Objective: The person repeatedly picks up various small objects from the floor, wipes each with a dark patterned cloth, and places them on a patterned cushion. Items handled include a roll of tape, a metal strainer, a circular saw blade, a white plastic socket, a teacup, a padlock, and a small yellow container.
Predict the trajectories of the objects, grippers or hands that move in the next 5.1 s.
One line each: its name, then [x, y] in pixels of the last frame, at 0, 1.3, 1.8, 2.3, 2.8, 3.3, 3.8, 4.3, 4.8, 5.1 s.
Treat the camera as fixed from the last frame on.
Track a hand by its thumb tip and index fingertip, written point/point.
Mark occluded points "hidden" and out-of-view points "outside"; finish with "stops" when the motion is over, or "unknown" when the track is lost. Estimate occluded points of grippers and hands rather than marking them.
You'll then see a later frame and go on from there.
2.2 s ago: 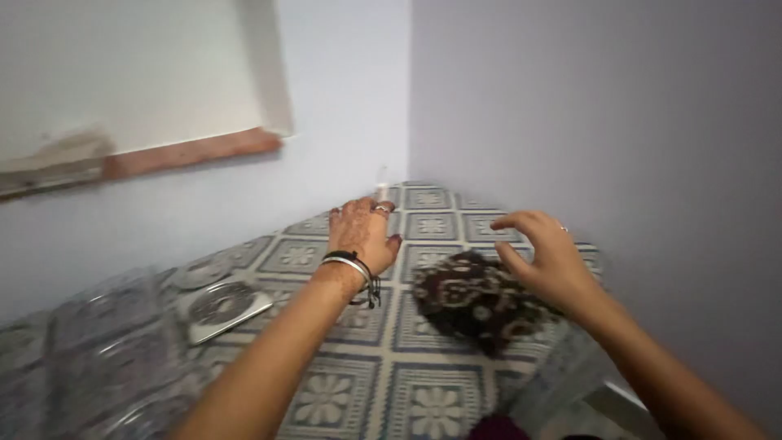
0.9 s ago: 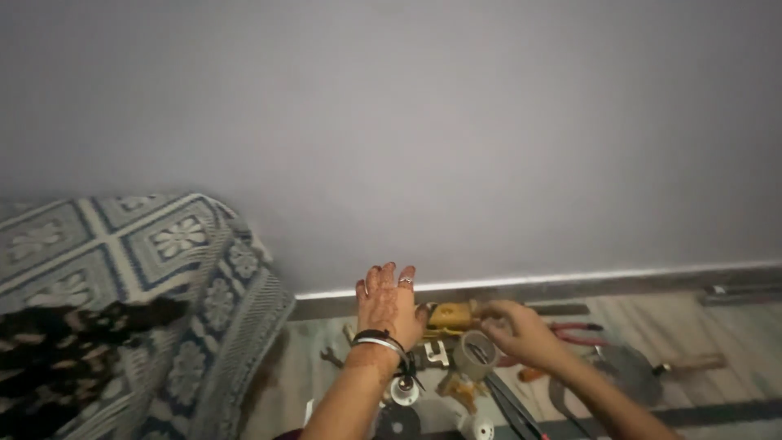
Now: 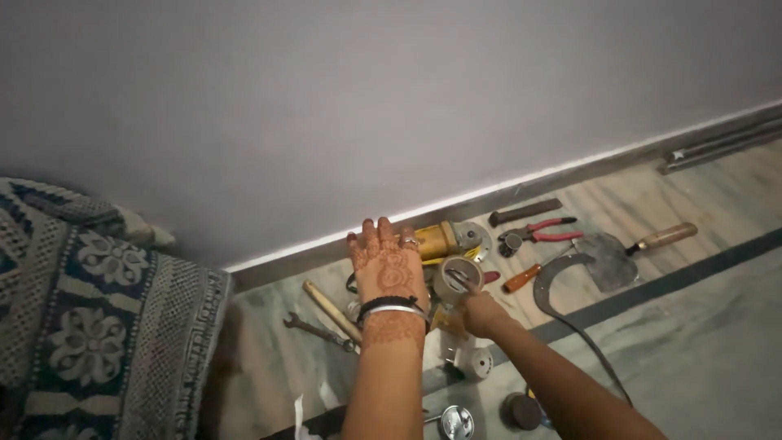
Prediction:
roll of clear packing tape: [457, 280] [394, 280] outside hidden hidden hidden outside hidden outside outside
left hand: [407, 259]/[403, 226] [393, 303]/[383, 252] outside unknown
right hand: [469, 316]/[461, 309] [402, 290]/[414, 272] outside outside outside unknown

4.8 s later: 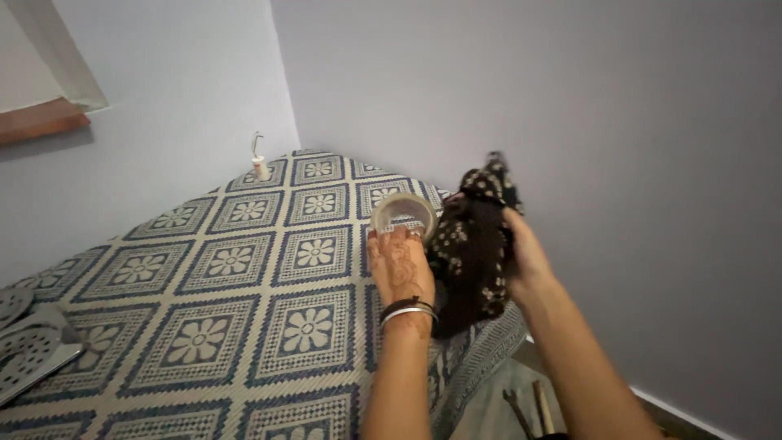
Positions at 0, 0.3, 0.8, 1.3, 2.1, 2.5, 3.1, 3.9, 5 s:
roll of clear packing tape: [403, 219] [410, 246] hidden hidden [278, 247] [168, 292] outside [4, 419] outside
dark patterned cloth: [474, 248] [487, 253] [434, 238] [433, 228] [423, 271] stops
left hand: [406, 245]/[414, 234] [419, 271]/[413, 243] [427, 245]/[391, 214] [416, 251]/[393, 201] [334, 245]/[231, 235] [236, 287]/[114, 265] [58, 422]/outside outside [320, 285]/[271, 251]
right hand: [505, 210]/[482, 214] [501, 220]/[508, 203] [443, 250]/[434, 213] [428, 227]/[436, 203] [354, 265]/[368, 234] [228, 326]/[228, 256] [60, 434]/[58, 356] outside/[69, 380] [431, 302]/[406, 237]

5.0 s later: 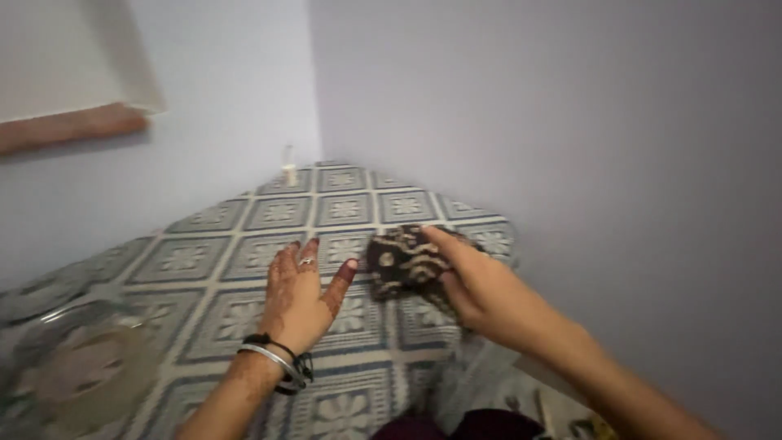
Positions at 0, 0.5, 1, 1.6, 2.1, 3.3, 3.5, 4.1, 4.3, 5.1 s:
dark grey circular saw blade: hidden hidden outside outside outside outside outside [715, 394] [714, 347] [437, 231]
left hand: [353, 268]/[310, 240] [614, 285]/[565, 256] [687, 369]/[642, 340] [640, 419]/[622, 381] [639, 424]/[616, 393] [631, 439]/[611, 420] [634, 439]/[613, 414] [652, 384]/[640, 346] [639, 330]/[628, 287] [392, 220]/[406, 208]
right hand: [448, 281]/[429, 228] [746, 341]/[706, 293] outside/[730, 423] outside outside outside outside [671, 412]/[661, 406] [682, 361]/[664, 354] [470, 226]/[455, 216]

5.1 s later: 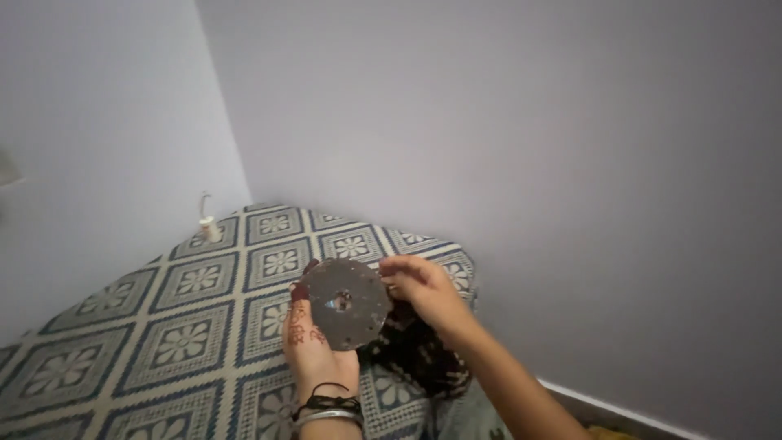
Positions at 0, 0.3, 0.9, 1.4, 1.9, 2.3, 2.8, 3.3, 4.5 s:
dark patterned cloth: [418, 348] [410, 329] [390, 317] [393, 302] [399, 338] [414, 320] [409, 316] [402, 324] [382, 359]
dark grey circular saw blade: [342, 303] [318, 301] hidden hidden [335, 295] [362, 288] [359, 286] [355, 283] [251, 376]
left hand: [296, 286]/[317, 266] [269, 293]/[285, 269] [325, 266]/[347, 249] [345, 272]/[378, 263] [286, 292]/[308, 257] [331, 291]/[329, 284] [367, 287]/[392, 279] [337, 277]/[354, 248] [272, 384]/[193, 339]
right hand: [396, 275]/[379, 264] [379, 318]/[377, 280] [370, 318]/[365, 284] [387, 282]/[388, 260] [383, 313]/[390, 292] [416, 280]/[404, 283] [405, 295]/[400, 272] [393, 291]/[393, 275] [274, 346]/[268, 382]

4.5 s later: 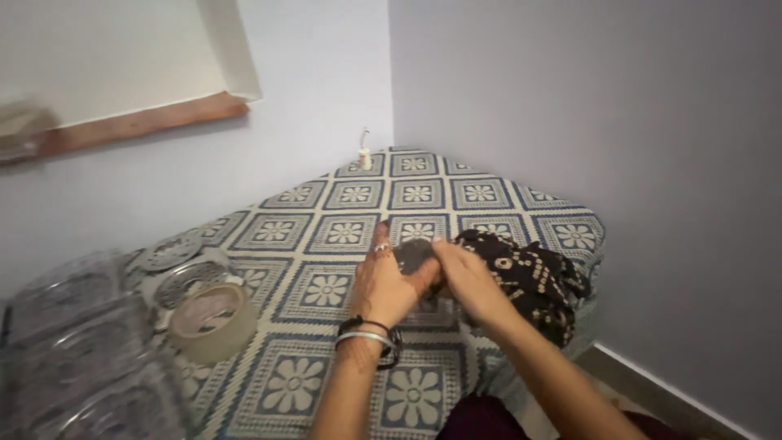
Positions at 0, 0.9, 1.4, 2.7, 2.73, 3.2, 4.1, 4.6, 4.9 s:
dark grey circular saw blade: [415, 259] [249, 383] [240, 390] hidden hidden hidden hidden hidden hidden
left hand: [437, 263]/[379, 223] [224, 387]/[211, 365] [204, 378]/[205, 369] [575, 326]/[558, 266] [592, 328]/[577, 268] [770, 383]/[779, 313] outside outside outside
right hand: [437, 240]/[424, 268] [286, 357]/[285, 361] [283, 371]/[282, 368] [619, 323]/[629, 276] [637, 326]/[647, 279] outside outside outside outside

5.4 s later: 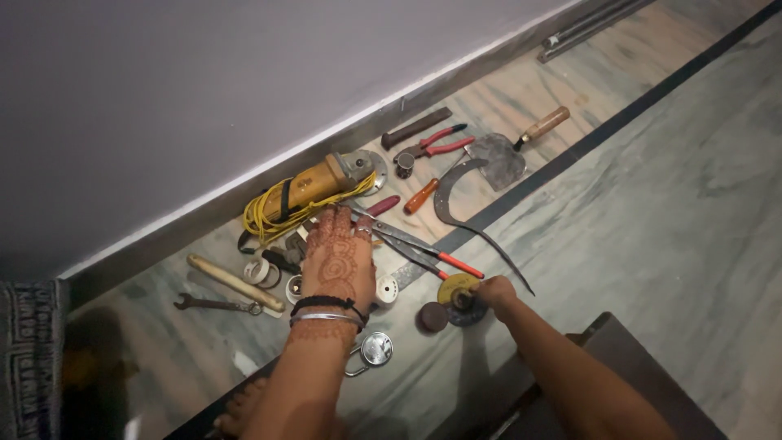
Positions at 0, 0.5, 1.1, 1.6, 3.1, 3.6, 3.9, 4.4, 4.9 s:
yellow and blue grinding disc: [463, 299] [449, 267] [343, 301] hidden hidden hidden hidden hidden hidden
left hand: [366, 258]/[365, 218] [345, 254]/[342, 209] [286, 295]/[231, 265] unknown
right hand: [470, 286]/[479, 292] [468, 259]/[459, 256] [393, 254]/[377, 248] outside unknown

